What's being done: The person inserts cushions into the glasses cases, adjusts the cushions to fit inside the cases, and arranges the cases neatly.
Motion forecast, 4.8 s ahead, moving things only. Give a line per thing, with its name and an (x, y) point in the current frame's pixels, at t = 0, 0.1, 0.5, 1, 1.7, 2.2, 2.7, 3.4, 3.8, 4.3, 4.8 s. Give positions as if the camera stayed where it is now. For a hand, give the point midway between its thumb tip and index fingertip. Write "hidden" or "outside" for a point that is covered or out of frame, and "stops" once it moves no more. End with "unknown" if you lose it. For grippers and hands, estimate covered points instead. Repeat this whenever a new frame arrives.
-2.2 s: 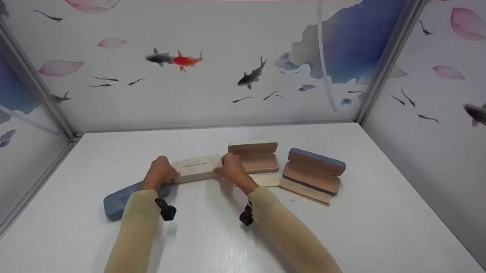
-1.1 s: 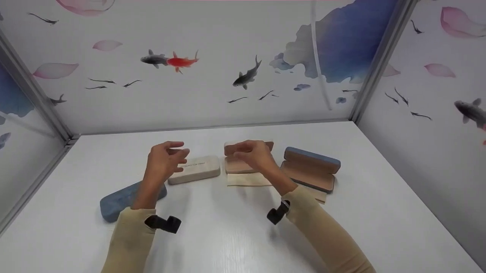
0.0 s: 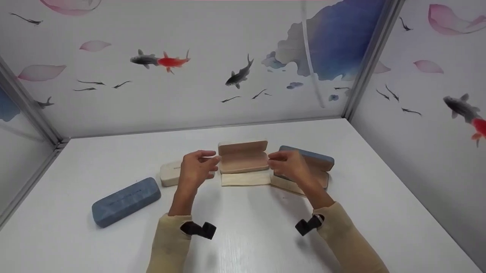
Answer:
left hand: (222, 156) (223, 158) (224, 166) (225, 174) (229, 181) (226, 179) (225, 174) (227, 168) (226, 164) (225, 160) (225, 158)
right hand: (272, 159) (273, 161) (273, 167) (272, 174) (268, 180) (269, 179) (269, 173) (269, 164) (268, 159) (267, 155) (266, 152)

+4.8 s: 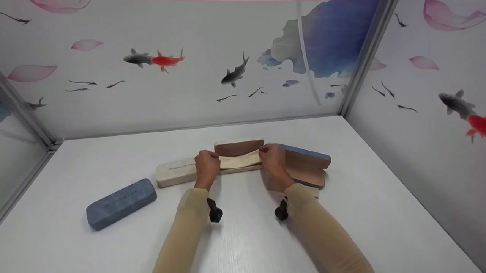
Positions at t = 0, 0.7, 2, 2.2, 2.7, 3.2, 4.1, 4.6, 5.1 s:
left hand: (221, 158) (220, 157) (221, 144) (223, 147) (224, 146) (223, 145) (224, 152) stops
right hand: (263, 151) (263, 153) (263, 139) (261, 140) (261, 145) (261, 144) (262, 149) (262, 151) (263, 154)

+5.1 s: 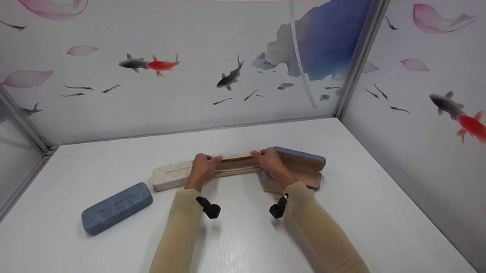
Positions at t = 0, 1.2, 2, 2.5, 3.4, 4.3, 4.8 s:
left hand: (220, 158) (219, 159) (219, 164) (220, 166) (224, 159) (255, 166) (267, 174)
right hand: (259, 156) (258, 160) (258, 162) (259, 163) (266, 162) (297, 174) (312, 183)

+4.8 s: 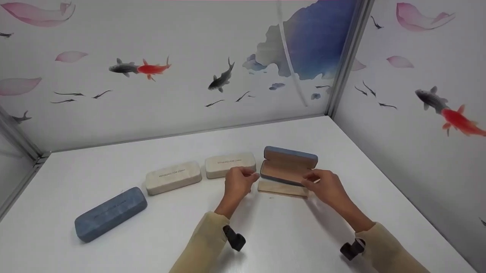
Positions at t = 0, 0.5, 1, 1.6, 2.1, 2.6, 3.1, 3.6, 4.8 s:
left hand: (260, 173) (266, 180) (266, 184) (265, 184) (265, 178) (265, 168) (264, 164) (267, 164) (264, 155)
right hand: (305, 180) (310, 191) (308, 195) (306, 198) (306, 192) (305, 182) (306, 173) (310, 171) (313, 172)

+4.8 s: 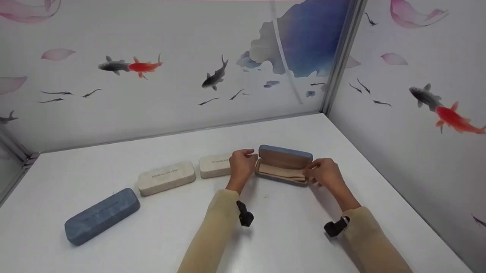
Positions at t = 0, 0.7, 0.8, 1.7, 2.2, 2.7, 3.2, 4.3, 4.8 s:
left hand: (259, 154) (264, 145) (263, 146) (267, 152) (266, 154) (265, 156) (265, 158) (264, 163) (264, 165)
right hand: (308, 170) (315, 155) (314, 157) (308, 161) (306, 164) (306, 165) (307, 167) (307, 172) (306, 175)

